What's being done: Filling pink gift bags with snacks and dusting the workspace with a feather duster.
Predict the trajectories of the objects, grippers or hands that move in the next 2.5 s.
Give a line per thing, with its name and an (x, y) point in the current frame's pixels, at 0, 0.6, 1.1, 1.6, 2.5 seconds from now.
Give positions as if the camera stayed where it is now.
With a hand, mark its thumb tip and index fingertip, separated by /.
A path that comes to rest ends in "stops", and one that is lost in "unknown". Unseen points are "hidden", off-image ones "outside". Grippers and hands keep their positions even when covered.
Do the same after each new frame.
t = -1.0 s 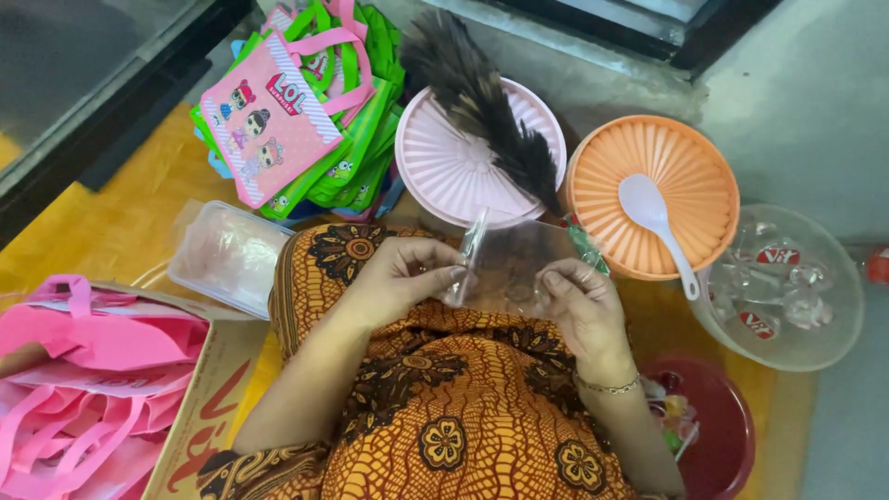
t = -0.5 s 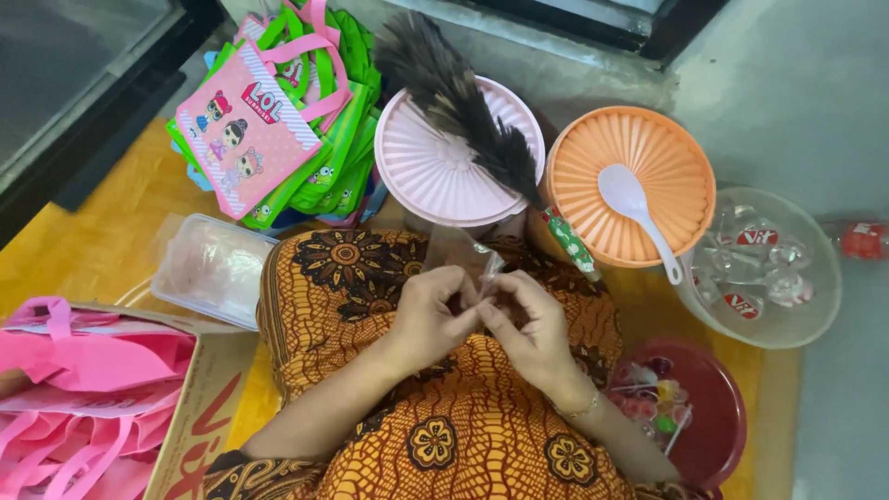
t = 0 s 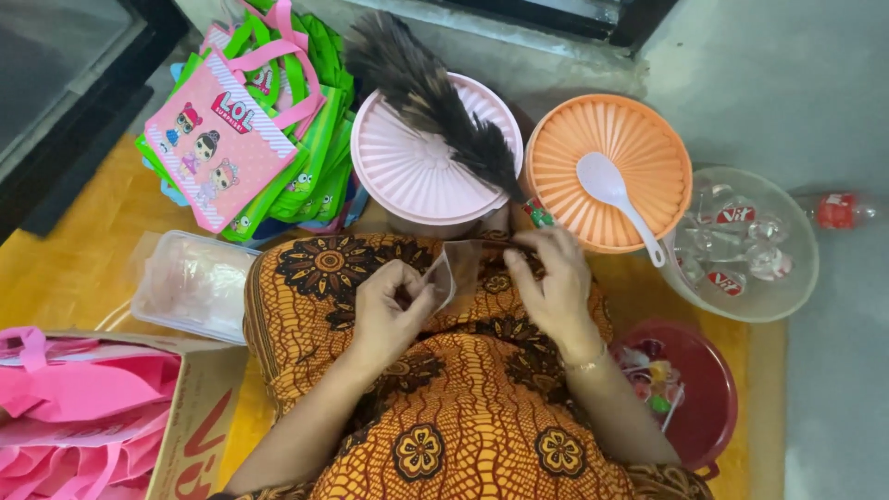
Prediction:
black feather duster: (451, 118) (691, 139) (800, 400) (724, 378) (724, 378)
small clear plastic bag: (458, 274) (437, 264) (463, 260) (474, 266) (452, 288)
left hand: (427, 286)/(417, 298) (425, 286)/(416, 298) (451, 289)/(436, 302) (457, 283)/(436, 301) (458, 348)/(433, 225)
right hand: (509, 250)/(513, 239) (659, 262)/(686, 251) outside (792, 461)/(792, 471) (471, 279)/(467, 292)

